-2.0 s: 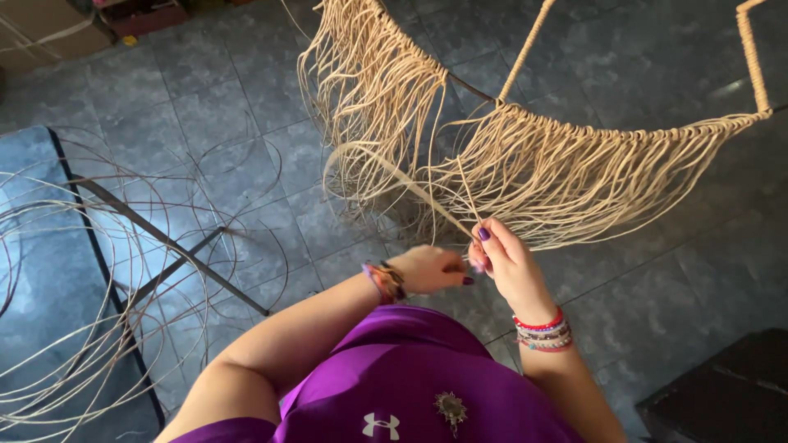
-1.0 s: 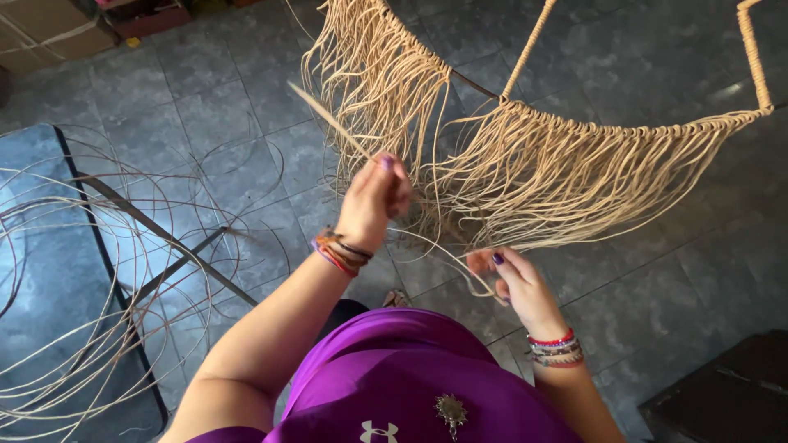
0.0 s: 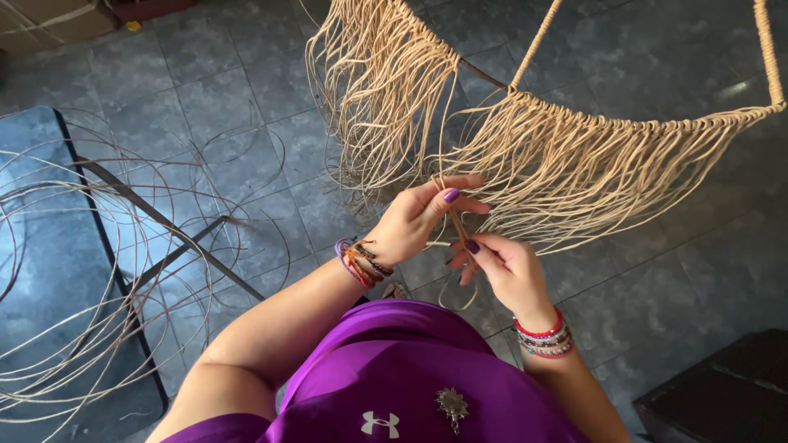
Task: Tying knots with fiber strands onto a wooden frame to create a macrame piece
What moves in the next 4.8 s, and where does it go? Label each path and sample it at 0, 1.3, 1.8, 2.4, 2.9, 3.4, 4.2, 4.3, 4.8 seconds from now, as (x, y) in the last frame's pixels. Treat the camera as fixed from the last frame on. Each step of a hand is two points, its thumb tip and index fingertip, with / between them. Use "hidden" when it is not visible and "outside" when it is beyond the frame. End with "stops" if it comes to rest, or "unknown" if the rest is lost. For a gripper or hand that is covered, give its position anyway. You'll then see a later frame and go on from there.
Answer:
long tan fiber strand: (458, 224) (486, 231) (460, 209) (406, 199) (416, 175) (448, 146) (473, 27) (466, 107) (476, 116)
left hand: (459, 194)/(485, 183) (408, 221)/(413, 182) (368, 197)/(371, 191) (340, 191)/(344, 189) (371, 164)/(385, 160) (401, 119)/(412, 117) (451, 135)/(465, 88) (459, 136)/(460, 86) (468, 189)/(459, 195)
right hand: (471, 243)/(457, 249) (552, 260)/(541, 258) (552, 253)/(542, 249) (465, 225)/(459, 226) (465, 196)/(451, 200) (498, 188)/(485, 182) (506, 47)/(501, 36) (481, 75)/(480, 74) (475, 131)/(461, 120)

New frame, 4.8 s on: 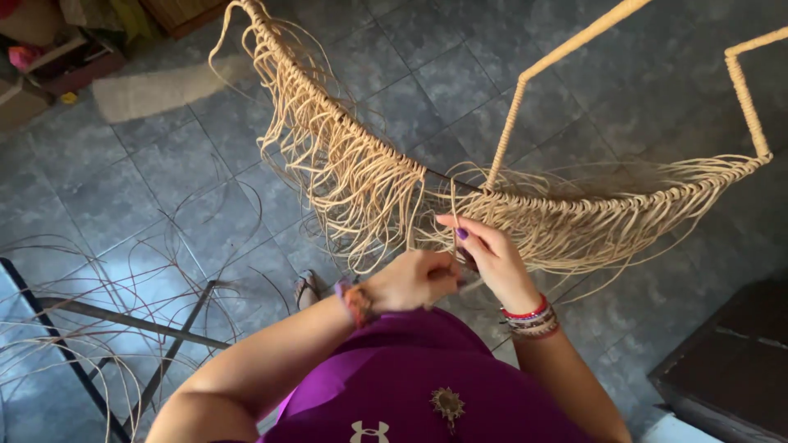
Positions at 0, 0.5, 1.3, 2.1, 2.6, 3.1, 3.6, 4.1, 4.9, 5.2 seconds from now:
long tan fiber strand: (454, 207) (464, 196) (444, 178) (440, 179) (456, 187) (439, 193) (443, 184) (424, 200) (402, 214) (424, 203)
left hand: (460, 289)/(452, 292) (467, 166)/(465, 141) (352, 183)/(338, 163) (328, 140)/(325, 139) (261, 168)/(250, 146) (431, 152)/(458, 161) (423, 89)/(419, 129) (409, 63)/(414, 97) (369, 207)/(375, 240) (399, 207)/(404, 236)
right hand: (456, 227)/(440, 213) (474, 204)/(469, 196) (463, 212)/(454, 211) (470, 209)/(453, 210) (461, 208)/(443, 205) (455, 199)/(449, 190) (451, 211)/(443, 208) (439, 232)/(426, 230) (452, 191)/(452, 184) (450, 188)/(453, 182)

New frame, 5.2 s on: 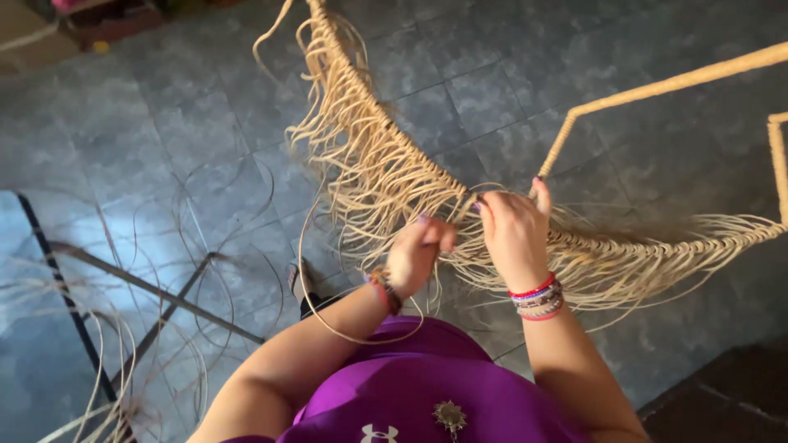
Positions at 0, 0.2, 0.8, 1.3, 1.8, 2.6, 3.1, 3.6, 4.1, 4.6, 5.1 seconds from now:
long tan fiber strand: hidden hidden hidden hidden hidden outside outside outside (260, 398) (402, 410) (461, 403)
left hand: (428, 217)/(427, 246) (433, 247)/(449, 248) (216, 324)/(246, 291) outside outside outside (118, 373)/(139, 389) outside outside (411, 434)/(427, 442) (427, 378)/(454, 359)
right hand: (478, 206)/(483, 200) (480, 209)/(480, 197) (297, 325)/(269, 295) (149, 400)/(133, 384) (74, 324)/(36, 311) outside outside (218, 426)/(216, 417) (314, 439)/(316, 435) (422, 434)/(413, 430) (475, 425)/(466, 423)

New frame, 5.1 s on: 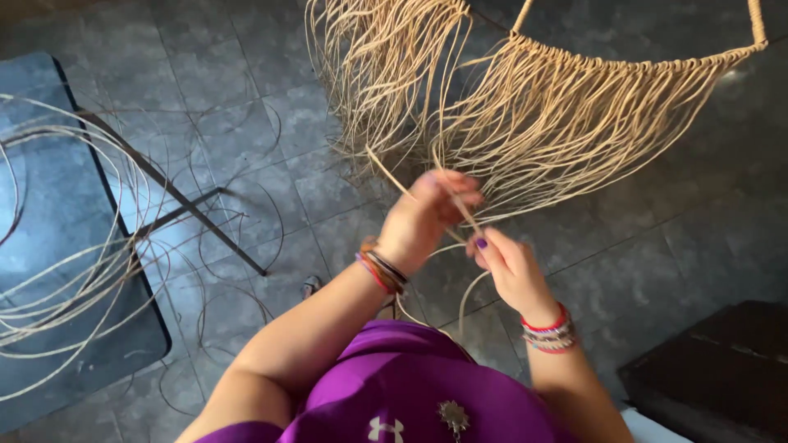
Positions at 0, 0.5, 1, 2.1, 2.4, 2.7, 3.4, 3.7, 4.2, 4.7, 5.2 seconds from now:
long tan fiber strand: (465, 215) (438, 192) (453, 133) (414, 94) (422, 142) (436, 122) (421, 121) (423, 127) (416, 134) (406, 95) (415, 81)
left hand: (436, 177)/(460, 171) (460, 211)/(462, 228) (410, 89)/(439, 93) (365, 7)/(398, 18) (412, 149)/(430, 105) (358, 99)/(371, 97) (350, 102)/(359, 98) (377, 123)/(392, 119) (385, 134)/(396, 135) (328, 44)/(342, 43) (334, 20)/(337, 25)
right hand: (477, 240)/(469, 247) (447, 173)/(426, 171) (436, 160)/(428, 166) (457, 164)/(456, 162) (436, 165)/(432, 157) (495, 170)/(484, 164) (483, 161)/(477, 157) (449, 145)/(444, 144) (429, 142)/(425, 143) (472, 143)/(462, 156) (502, 146)/(482, 136)

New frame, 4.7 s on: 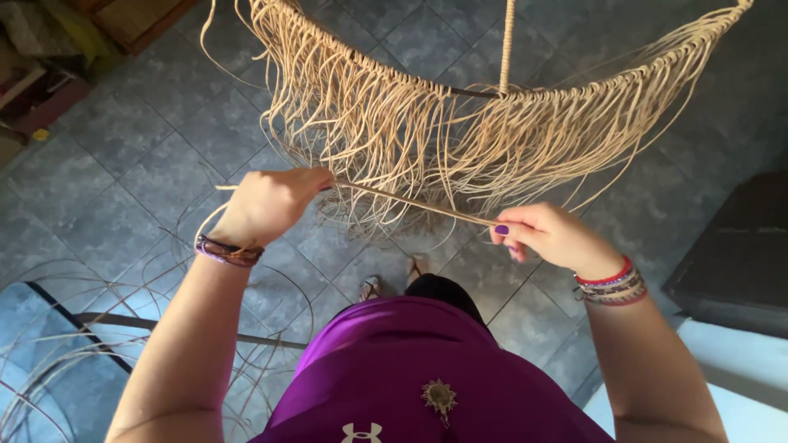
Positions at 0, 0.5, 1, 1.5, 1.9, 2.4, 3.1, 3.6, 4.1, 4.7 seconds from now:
long tan fiber strand: (416, 204) (416, 182) (453, 95) (448, 102) (459, 111) (481, 128) (494, 92) (466, 107) (472, 114) (457, 107)
left hand: (317, 186)/(329, 176) (314, 161)/(317, 162) (486, 224)/(484, 222) (467, 137)/(440, 107) (468, 124)/(457, 128) (475, 119)/(479, 114) (468, 145)/(472, 129) (436, 130)/(437, 88) (454, 109)/(457, 79) (379, 105)/(383, 96)
right hand: (502, 226)/(497, 242) (525, 207)/(498, 200) (536, 86)/(510, 81) (462, 94)/(459, 97) (476, 99)/(466, 73) (481, 150)/(475, 147) (487, 121)/(475, 132) (477, 126)/(462, 130) (480, 129)/(463, 135) (483, 124)/(466, 129)

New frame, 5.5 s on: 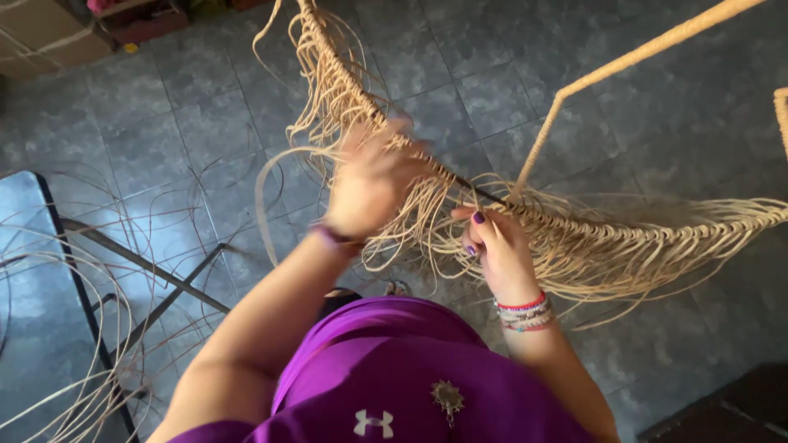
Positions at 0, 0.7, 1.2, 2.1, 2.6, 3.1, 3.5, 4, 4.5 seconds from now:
long tan fiber strand: (475, 201) (469, 204) (463, 199) (457, 190) (419, 212) (421, 250) hidden hidden hidden
left hand: (417, 172)/(429, 169) (475, 147)/(476, 190) (464, 95)/(453, 128) (452, 118)/(461, 156) (397, 199)/(394, 233) (423, 226)/(421, 228) (354, 255)/(375, 261) (84, 364)/(90, 353) outside
right hand: (478, 211)/(456, 209) (483, 214)/(476, 210) (465, 229)/(449, 230) (468, 234)/(449, 230) (455, 206)/(463, 205) (450, 195)/(459, 194) (424, 230)/(414, 202) (123, 370)/(96, 360) outside

